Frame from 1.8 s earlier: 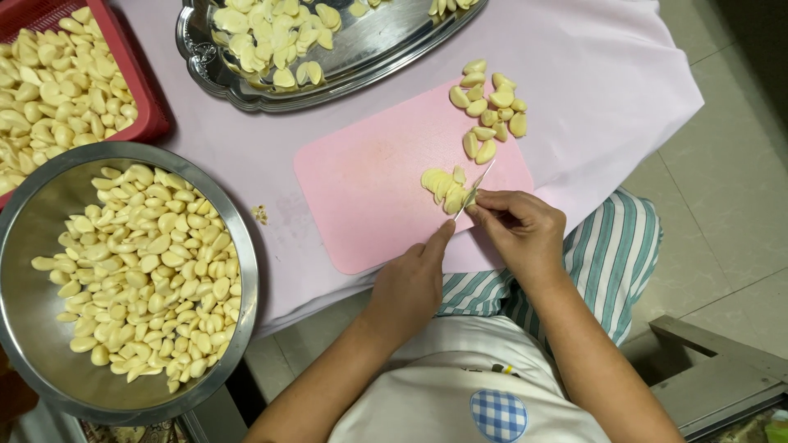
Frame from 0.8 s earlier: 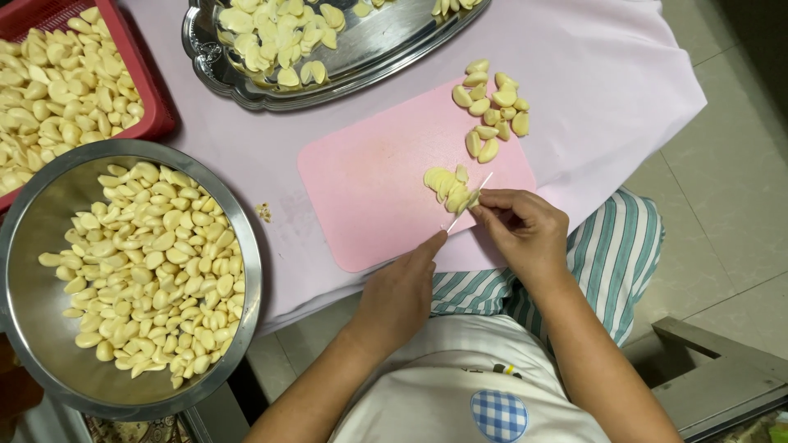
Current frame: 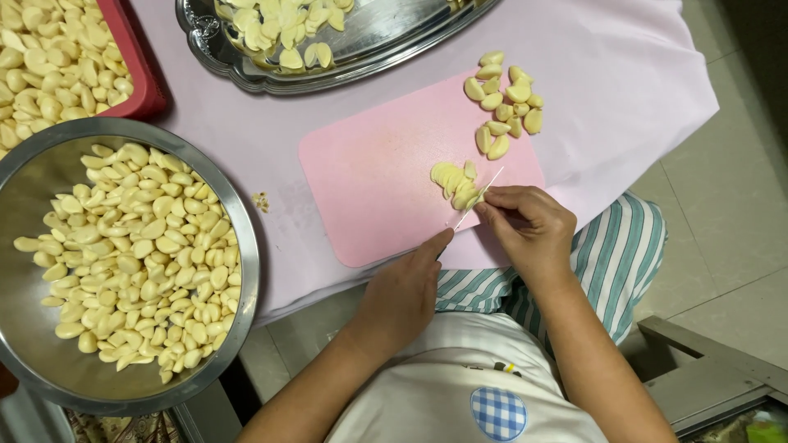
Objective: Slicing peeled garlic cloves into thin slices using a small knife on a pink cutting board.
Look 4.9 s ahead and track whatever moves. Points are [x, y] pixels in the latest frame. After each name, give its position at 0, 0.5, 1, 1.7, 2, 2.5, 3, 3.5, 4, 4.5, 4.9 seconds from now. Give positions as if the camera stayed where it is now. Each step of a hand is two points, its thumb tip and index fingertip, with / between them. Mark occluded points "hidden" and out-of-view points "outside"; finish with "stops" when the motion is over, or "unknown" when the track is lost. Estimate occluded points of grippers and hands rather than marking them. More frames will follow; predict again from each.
small knife: [477, 201] [475, 200] [477, 199] [477, 198] [477, 199] [474, 202] [477, 200] [480, 195] [472, 198] [432, 175] [444, 173]
peeled garlic clove: [477, 198] [477, 199] [477, 199] [479, 196] [479, 196] [480, 196] [481, 195] [481, 195] [481, 196] [455, 173] [450, 164]
small pile of thin garlic slices: [453, 183] [453, 183] [453, 183] [453, 183] [453, 183] [453, 183] [453, 183] [453, 183] [453, 183] [425, 161] [414, 152]
left hand: [433, 268]/[446, 235] [433, 268]/[446, 235] [436, 262]/[451, 229] [438, 263]/[452, 230] [438, 262]/[451, 230] [436, 266]/[448, 233] [439, 264]/[450, 232] [442, 257]/[454, 225] [427, 260]/[442, 227] [397, 243]/[408, 208] [407, 246]/[418, 208]
right hand: [479, 204]/[486, 198] [480, 202]/[486, 199] [479, 203]/[485, 199] [479, 202]/[486, 198] [479, 202]/[487, 198] [479, 202]/[486, 196] [480, 202]/[486, 197] [480, 202]/[487, 198] [479, 202]/[486, 196] [456, 185]/[461, 171] [451, 175]/[458, 164]

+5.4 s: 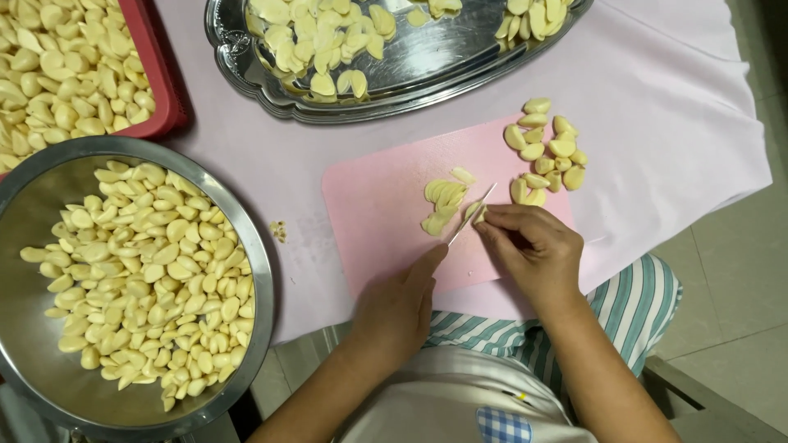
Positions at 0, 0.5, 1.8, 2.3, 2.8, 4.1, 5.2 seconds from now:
small knife: [469, 218] [474, 224] [475, 224] [475, 223] [476, 220] [473, 233] [473, 227]
left hand: [428, 284]/[440, 248] [430, 297]/[443, 260] [432, 296]/[445, 258] [434, 294]/[446, 259] [434, 290]/[448, 257] [430, 306]/[441, 267] [433, 297]/[444, 260]

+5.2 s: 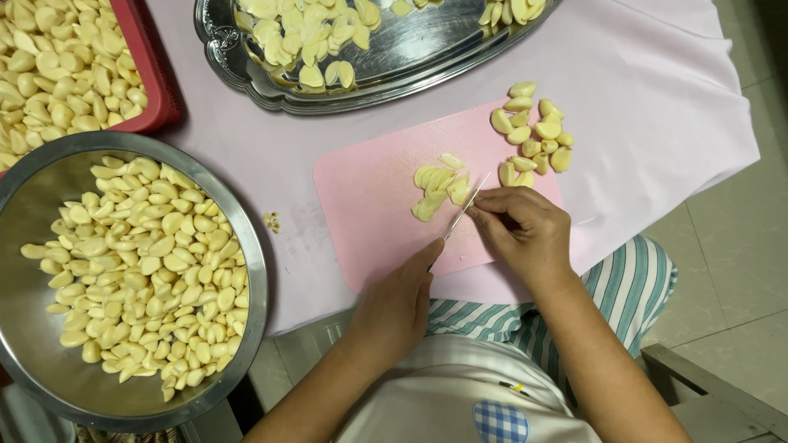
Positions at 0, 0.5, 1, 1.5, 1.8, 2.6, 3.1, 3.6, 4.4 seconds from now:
small knife: [463, 210] [468, 201] [470, 200] [467, 203] [445, 210] [447, 207] [449, 208] [454, 220] [457, 220]
peeled garlic clove: [470, 203] [471, 200] [471, 199] [471, 199] [484, 191] outside hidden hidden hidden
peeled garlic clove: [507, 174] [507, 174] [507, 174] [507, 174] [507, 174] [507, 174] [503, 180] [481, 194] [470, 212]
left hand: [425, 281]/[436, 244] [432, 266]/[442, 231] [432, 268]/[444, 235] [424, 278]/[438, 239] [410, 268]/[425, 236] [411, 266]/[426, 234] [414, 269]/[428, 234] [424, 276]/[434, 245] [426, 279]/[435, 244]
right hand: [470, 209]/[478, 205] [473, 206]/[475, 203] [474, 206]/[474, 203] [473, 207]/[475, 200] [490, 198]/[495, 181] outside [500, 193]/[494, 161] [479, 204]/[475, 195] [470, 219]/[475, 205]

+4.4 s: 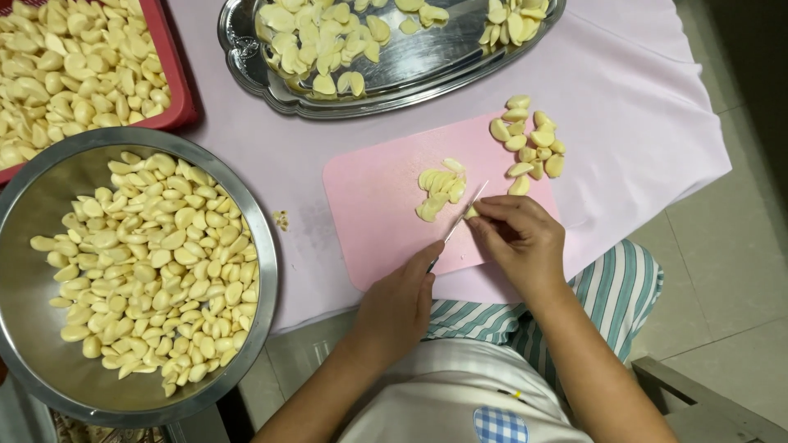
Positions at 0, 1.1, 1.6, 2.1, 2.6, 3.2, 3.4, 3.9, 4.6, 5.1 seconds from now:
small knife: [459, 220] [463, 222] [465, 220] [464, 220] [467, 215] [460, 219] [462, 215] [464, 222] [466, 217] [471, 210]
left hand: [430, 276]/[437, 244] [421, 290]/[434, 255] [424, 286]/[437, 252] [425, 282]/[438, 251] [426, 281]/[439, 250] [421, 279]/[432, 247] [422, 282]/[433, 250] [419, 297]/[434, 257] [428, 284]/[439, 250] [431, 283]/[445, 243]

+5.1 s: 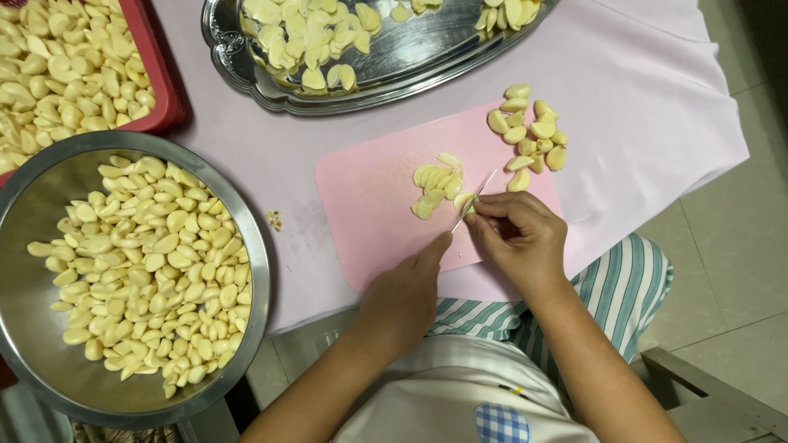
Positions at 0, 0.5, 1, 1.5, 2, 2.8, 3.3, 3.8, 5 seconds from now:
small knife: [469, 206] [452, 220] [462, 221] [462, 217] [465, 213] [452, 224] [466, 210] [461, 221] [474, 199]
left hand: [428, 281]/[442, 240] [417, 284]/[427, 249] [417, 293]/[432, 255] [421, 286]/[433, 249] [425, 283]/[438, 247] [417, 281]/[429, 247] [423, 282]/[434, 244] [418, 292]/[432, 254] [436, 263]/[448, 233]

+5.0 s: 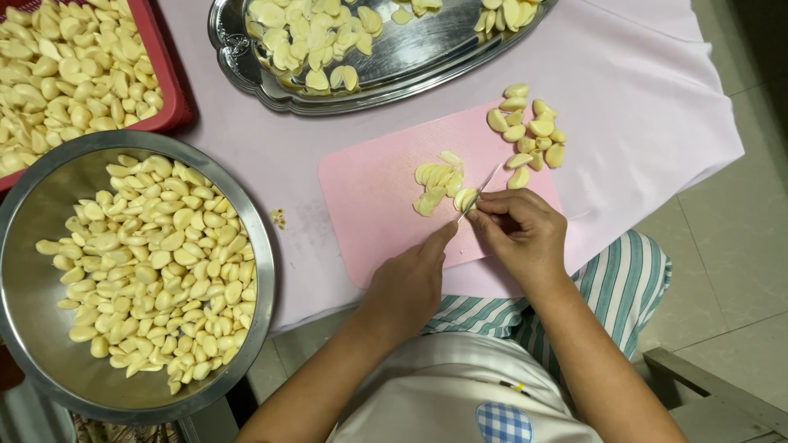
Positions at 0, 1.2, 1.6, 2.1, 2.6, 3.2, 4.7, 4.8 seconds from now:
small knife: [475, 196] [463, 217] [467, 211] [474, 201] [460, 215] [469, 206] stops
left hand: [438, 259]/[450, 229] [419, 290]/[432, 252] [426, 279]/[439, 244] [431, 270]/[445, 235] [416, 277]/[432, 243] [425, 274]/[439, 237] stops

